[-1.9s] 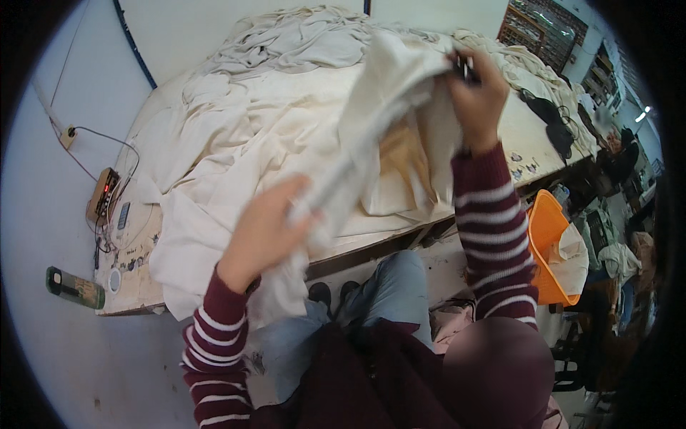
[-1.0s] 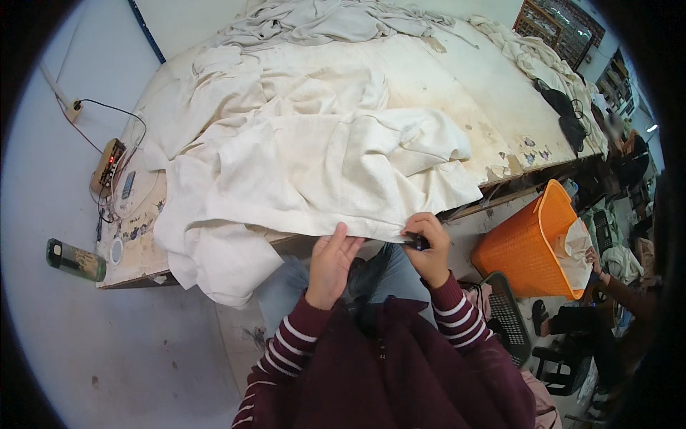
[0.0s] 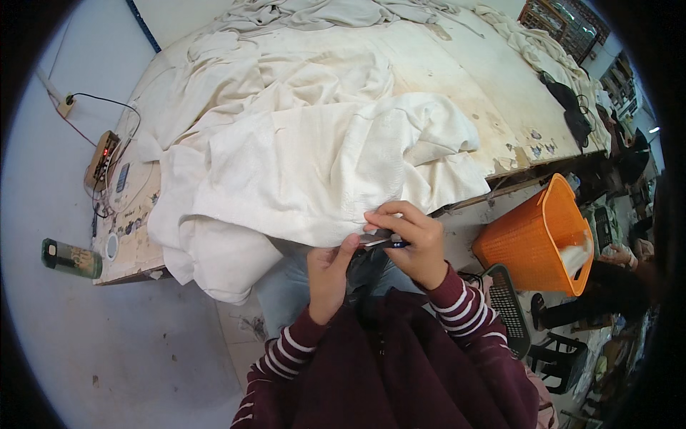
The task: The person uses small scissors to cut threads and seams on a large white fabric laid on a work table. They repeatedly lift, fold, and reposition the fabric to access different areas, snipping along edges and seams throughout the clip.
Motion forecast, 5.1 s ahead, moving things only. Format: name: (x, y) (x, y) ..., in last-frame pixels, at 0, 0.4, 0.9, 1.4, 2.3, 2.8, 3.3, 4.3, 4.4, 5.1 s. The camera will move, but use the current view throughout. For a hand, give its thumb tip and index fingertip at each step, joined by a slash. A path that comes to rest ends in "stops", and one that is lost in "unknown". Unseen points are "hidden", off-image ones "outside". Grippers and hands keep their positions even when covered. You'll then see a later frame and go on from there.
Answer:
large white fabric garment: (322, 169) (321, 171) (319, 171) (319, 170) (303, 179) (300, 183) (301, 183) (300, 181) (301, 178) (327, 170)
small dark thread snips: (384, 239) (409, 263) (379, 227) (445, 205) (389, 200) (357, 245) (353, 243) (431, 197) (443, 194) (448, 226)
left hand: (353, 237)/(360, 226) (350, 236)/(357, 232) (350, 239)/(358, 233) (343, 234)/(345, 221) (317, 242)/(316, 223) (321, 249)/(324, 232) (319, 249)/(324, 233) (277, 229)/(282, 226) (254, 215)/(259, 215) (342, 238)/(339, 199)
right hand: (379, 235)/(372, 218) (378, 272)/(373, 256) (377, 238)/(376, 219) (416, 211)/(424, 187) (363, 210)/(369, 185) (336, 250)/(345, 234) (337, 251)/(342, 229) (390, 202)/(384, 196) (408, 195)/(402, 190) (429, 223)/(422, 196)

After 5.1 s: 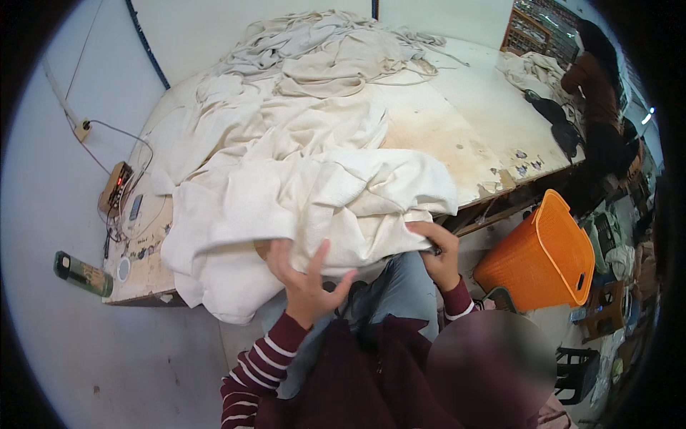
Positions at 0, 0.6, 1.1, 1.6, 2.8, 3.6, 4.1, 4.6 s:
large white fabric garment: (322, 206) (337, 188) (341, 200) (340, 197) (308, 194) (324, 201) (285, 110) (312, 191)
small dark thread snips: (433, 250) (427, 159) (425, 173) (437, 182) (363, 228) (398, 220) (463, 102) (420, 243)
left hand: (337, 266)/(330, 230) (235, 154)/(237, 136) (262, 200)/(267, 198) (310, 207)/(296, 186) (333, 231)/(327, 221) (314, 213)/(307, 185) (101, 51)/(117, 47) (126, 240)/(129, 233)
right hand: (416, 248)/(407, 224) (395, 161)/(394, 155) (404, 168)/(394, 169) (412, 177)/(402, 171) (344, 235)/(349, 215) (356, 233)/(361, 206) (441, 104)/(446, 91) (415, 241)/(405, 229)

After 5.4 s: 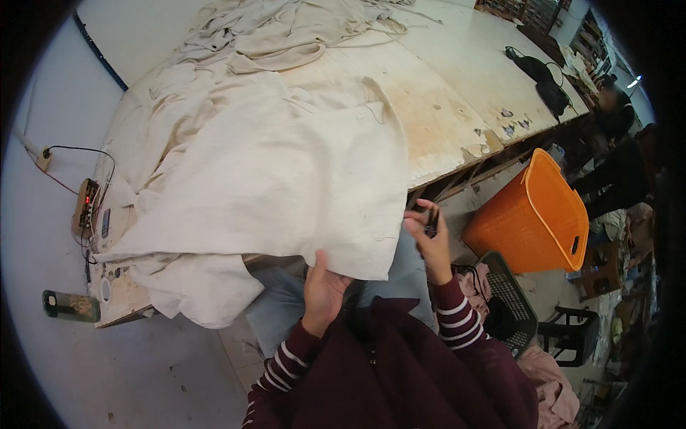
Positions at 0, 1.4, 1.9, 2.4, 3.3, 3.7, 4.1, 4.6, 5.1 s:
large white fabric garment: (289, 188) (264, 196) (260, 194) (252, 189) stops
small dark thread snips: (431, 222) (369, 251) (378, 247) (377, 222) (356, 238) (361, 238) (361, 236) (341, 251) (396, 145)
left hand: (317, 252)/(336, 237) (327, 269)/(324, 254) (315, 274)/(314, 258) (325, 257)/(313, 233) (310, 256)/(326, 240) (312, 258)/(326, 242) (311, 259)/(328, 243) (316, 259)/(331, 247) (311, 262)/(325, 246)
right hand: (404, 223)/(416, 205) (358, 258)/(363, 245) (367, 250)/(354, 232) (353, 227)/(346, 222) (339, 251)/(344, 226) (343, 251)/(344, 230) (342, 245)/(345, 225) (339, 263)/(336, 242) (372, 156)/(365, 146)

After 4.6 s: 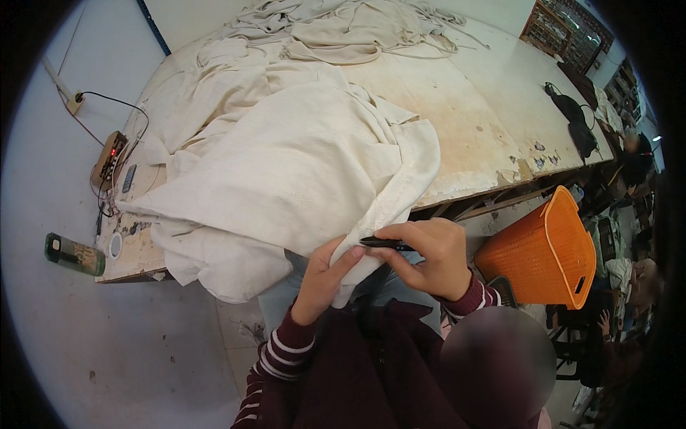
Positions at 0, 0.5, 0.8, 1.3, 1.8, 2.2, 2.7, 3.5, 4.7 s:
small dark thread snips: (386, 243) (450, 155) (408, 229) (395, 240) (430, 216) (408, 248) (474, 167) (416, 228) (442, 220)
left hand: (358, 247)/(371, 240) (352, 250)/(364, 237) (350, 249)/(363, 235) (360, 258)/(368, 243) (355, 260)/(363, 238) (358, 261)/(363, 238) (342, 257)/(350, 244) (340, 261)/(348, 247) (393, 274)/(387, 245)
right hand: (381, 255)/(383, 234) (427, 161)/(422, 150) (386, 225)/(378, 198) (386, 229)/(379, 214) (408, 216)/(413, 197) (386, 248)/(390, 228) (442, 161)/(436, 160) (396, 223)/(405, 203) (419, 215)/(424, 207)

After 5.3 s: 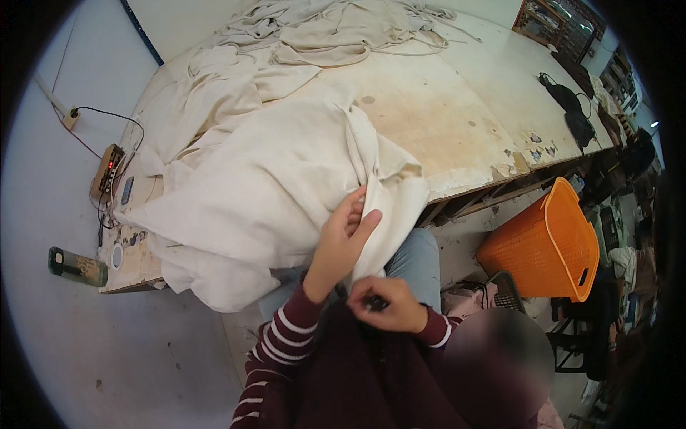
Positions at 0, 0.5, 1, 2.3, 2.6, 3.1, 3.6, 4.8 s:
large white fabric garment: (287, 193) (268, 201) (256, 214) (251, 214) (254, 214) (257, 216) (259, 216) (261, 211)
small dark thread snips: (375, 302) (405, 225) (367, 186) (395, 223) (435, 213) (401, 228) (469, 155) (430, 175)
left hand: (375, 219)/(363, 189) (346, 249)/(347, 222) (304, 207)/(306, 240) (351, 230)/(321, 225) (352, 231)/(325, 230) (356, 237)/(331, 236) (363, 232)/(334, 227) (339, 218)/(338, 233)
right hand: (356, 305)/(353, 290) (376, 235)/(367, 214) (350, 205)/(349, 222) (350, 234)/(345, 204) (384, 219)/(388, 182) (379, 232)/(385, 216) (434, 159)/(432, 155) (399, 185)/(406, 152)

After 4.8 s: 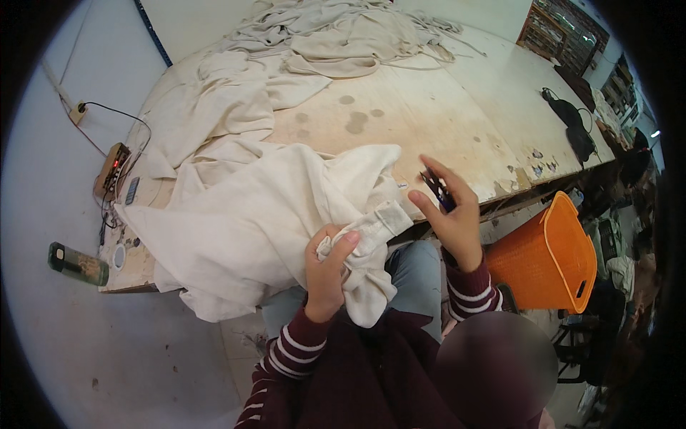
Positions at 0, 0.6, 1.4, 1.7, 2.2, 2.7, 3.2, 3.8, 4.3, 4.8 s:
small dark thread snips: (438, 191) (401, 247) (432, 234) (457, 237) (489, 230) (463, 185) (436, 231) (406, 255) (409, 236) (403, 276)
left hand: (350, 229)/(348, 244) (359, 245)/(355, 262) (371, 251)/(366, 262) (375, 263)/(378, 271) (381, 266)/(382, 273) (358, 282)/(351, 262) (358, 270)/(331, 234) (350, 268)/(342, 258) (357, 277)/(349, 270) (352, 276)/(353, 271)
right hand: (408, 200)/(415, 168) (388, 252)/(395, 237) (408, 237)/(407, 219) (428, 244)/(422, 219) (444, 233)/(444, 216) (442, 181)/(443, 169) (407, 238)/(401, 225) (381, 267)/(375, 244) (384, 259)/(386, 227) (382, 280)/(389, 270)

